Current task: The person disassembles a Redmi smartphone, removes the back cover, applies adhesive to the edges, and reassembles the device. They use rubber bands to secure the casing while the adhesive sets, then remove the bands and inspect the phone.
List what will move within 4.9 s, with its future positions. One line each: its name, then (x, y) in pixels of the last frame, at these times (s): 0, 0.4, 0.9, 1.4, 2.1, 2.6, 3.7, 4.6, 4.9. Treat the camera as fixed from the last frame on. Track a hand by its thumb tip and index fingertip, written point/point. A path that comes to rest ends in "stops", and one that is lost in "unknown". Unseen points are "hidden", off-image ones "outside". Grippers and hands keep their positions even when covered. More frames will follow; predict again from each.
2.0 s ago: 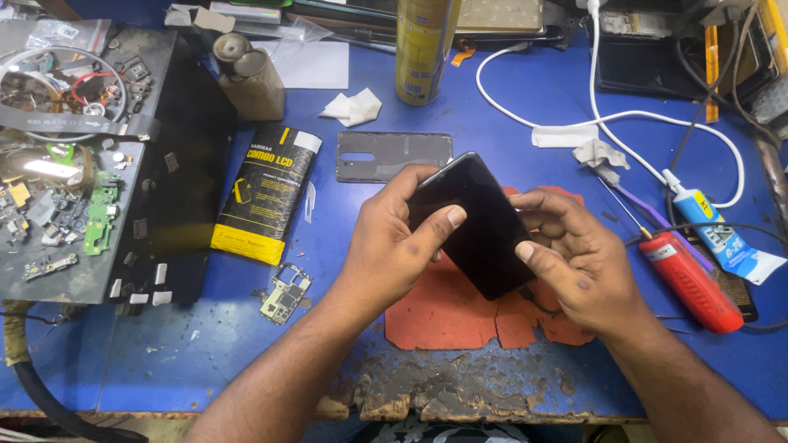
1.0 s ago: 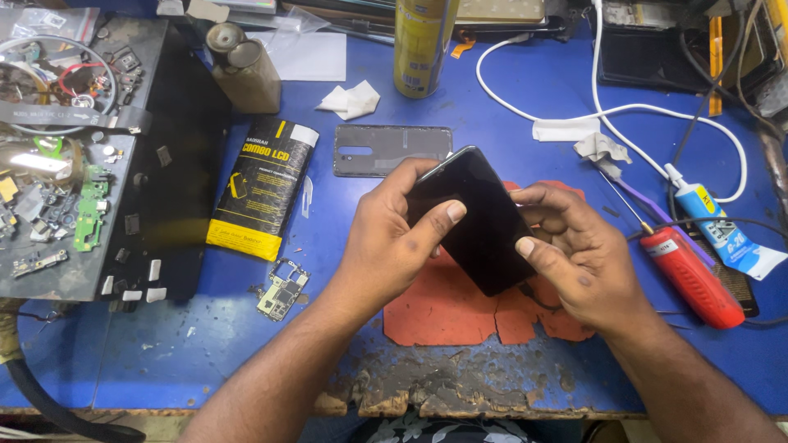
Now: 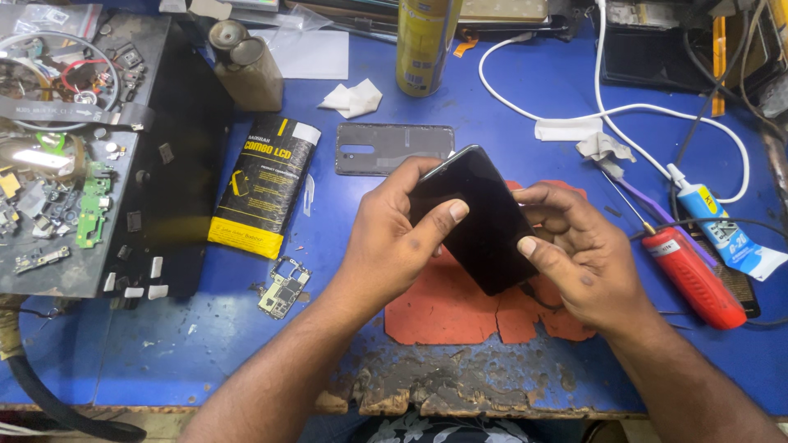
black Redmi smartphone: (480, 220) (480, 220) (482, 220) (469, 221) (521, 172) (530, 171) (487, 208) (537, 159) (526, 164)
black charging cable: (532, 294) (532, 295) (539, 294) (538, 284) (536, 272) (527, 275) (515, 290) (532, 282) (531, 277)
left hand: (461, 206)/(459, 176) (461, 205)/(459, 175) (462, 205)/(458, 178) (474, 212)/(440, 175) (454, 194)/(462, 178) (492, 248)/(496, 197) (385, 152)/(415, 176) (506, 242)/(490, 260) (496, 237)/(488, 258)
right hand: (526, 245)/(517, 198) (526, 244)/(516, 197) (533, 243)/(528, 185) (508, 262)/(487, 225) (558, 211)/(528, 180) (550, 227)/(534, 176) (515, 254)/(500, 207) (576, 205)/(545, 164) (574, 215)/(528, 172)

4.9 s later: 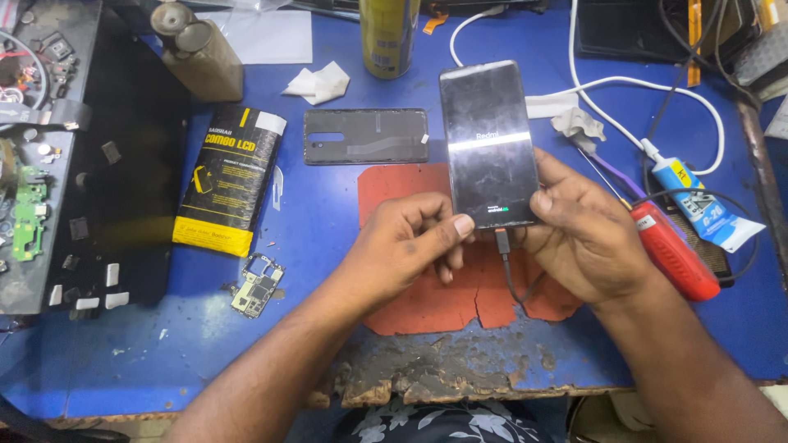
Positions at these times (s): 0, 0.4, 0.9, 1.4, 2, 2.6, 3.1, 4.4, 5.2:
black Redmi smartphone: (490, 145) (486, 142) (501, 140) (398, 272) (415, 289) (440, 281) stops
dark phone back cover: (366, 137) (366, 137) (366, 137) (366, 137) (366, 137) (366, 137) (381, 150) (429, 288) (462, 214)
black charging cable: (506, 261) (504, 263) (514, 257) (535, 256) (560, 256) stops
left hand: (464, 223)/(457, 245) (464, 222)/(453, 244) (414, 232)/(439, 221) (282, 128)/(295, 125) (290, 114)/(290, 87) (390, 163)/(394, 105) (402, 133)/(402, 110) (448, 238)/(475, 241) (438, 213)/(440, 173)
right hand: (540, 197)/(495, 153) (525, 215)/(493, 152) (521, 211)/(519, 144) (498, 289)/(461, 256) (486, 325)/(447, 297) (503, 301)/(498, 287) (528, 274)/(525, 256) (506, 269)/(502, 250) (538, 226)/(544, 214)

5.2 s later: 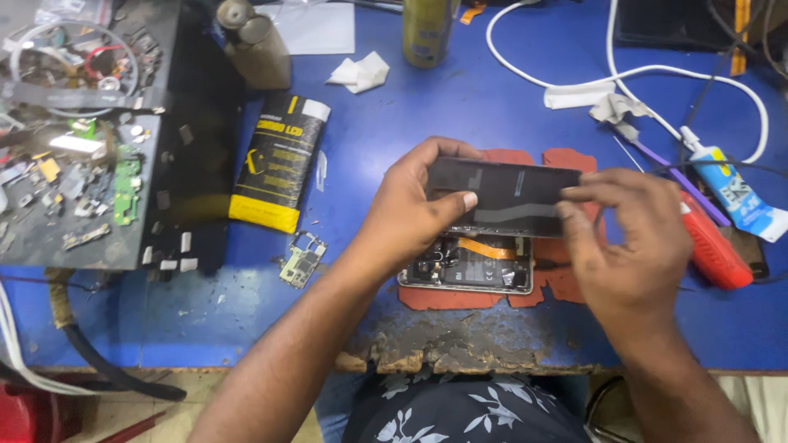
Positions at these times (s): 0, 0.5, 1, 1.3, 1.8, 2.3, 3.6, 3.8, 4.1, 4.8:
dark phone back cover: (499, 199) (493, 216) (492, 215) (489, 213) (479, 207) (477, 208) (470, 205) (467, 205) (468, 207) (489, 216)
left hand: (473, 199)/(476, 160) (488, 216)/(491, 181) (487, 217)/(491, 181) (490, 220)/(495, 180) (488, 220)/(494, 182) (484, 222)/(493, 185) stops
right hand: (575, 213)/(582, 201) (525, 200)/(523, 184) (520, 202)/(522, 187) (510, 199)/(519, 185) (499, 203)/(506, 187) (493, 203)/(505, 187) (488, 202)/(491, 189) (486, 206)/(487, 192) (480, 207)/(490, 192) (503, 206)/(521, 186)

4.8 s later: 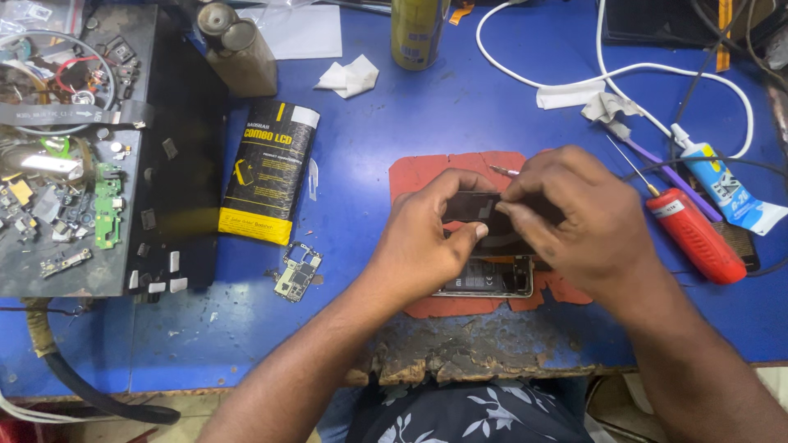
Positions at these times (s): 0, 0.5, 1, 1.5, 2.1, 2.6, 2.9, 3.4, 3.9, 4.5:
dark phone back cover: (486, 221) (485, 222) (485, 222) (485, 222) (486, 221) (453, 182) (447, 163) stops
left hand: (481, 227)/(486, 190) (478, 227)/(487, 189) (481, 231)/(488, 196) (481, 231)/(487, 195) (479, 228)/(486, 193) (436, 188)/(425, 148) (418, 169)/(402, 129) (419, 176)/(409, 158) (392, 280)/(386, 284) (401, 325)/(409, 290)
right hand: (503, 212)/(520, 192) (498, 211)/(504, 196) (500, 223)/(509, 199) (504, 220)/(512, 199) (505, 217)/(513, 199) (526, 213)/(533, 198) (529, 219)/(538, 208) (510, 280)/(501, 266) (493, 298)/(481, 285) (458, 302)/(449, 287)

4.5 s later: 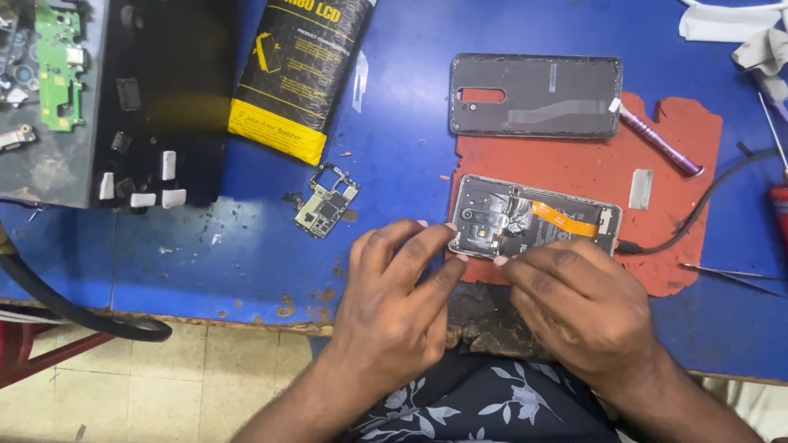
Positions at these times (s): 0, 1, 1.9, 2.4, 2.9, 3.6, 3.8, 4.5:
dark phone back cover: (534, 96) (534, 96) (534, 96) (534, 96) (534, 96) (534, 96) (534, 96) (562, 98)
left hand: (439, 295)/(459, 256) (454, 303)/(470, 257) (457, 299)/(476, 255) (458, 301)/(478, 253) (458, 304)/(486, 256) (408, 293)/(446, 252) (403, 295)/(437, 253) (361, 291)/(383, 270)
right hand: (513, 279)/(511, 261) (506, 282)/(502, 258) (540, 281)/(519, 255) (535, 294)/(515, 258) (536, 296)/(516, 266) (560, 264)/(550, 234) (545, 287)/(550, 203) (603, 134)/(610, 97)

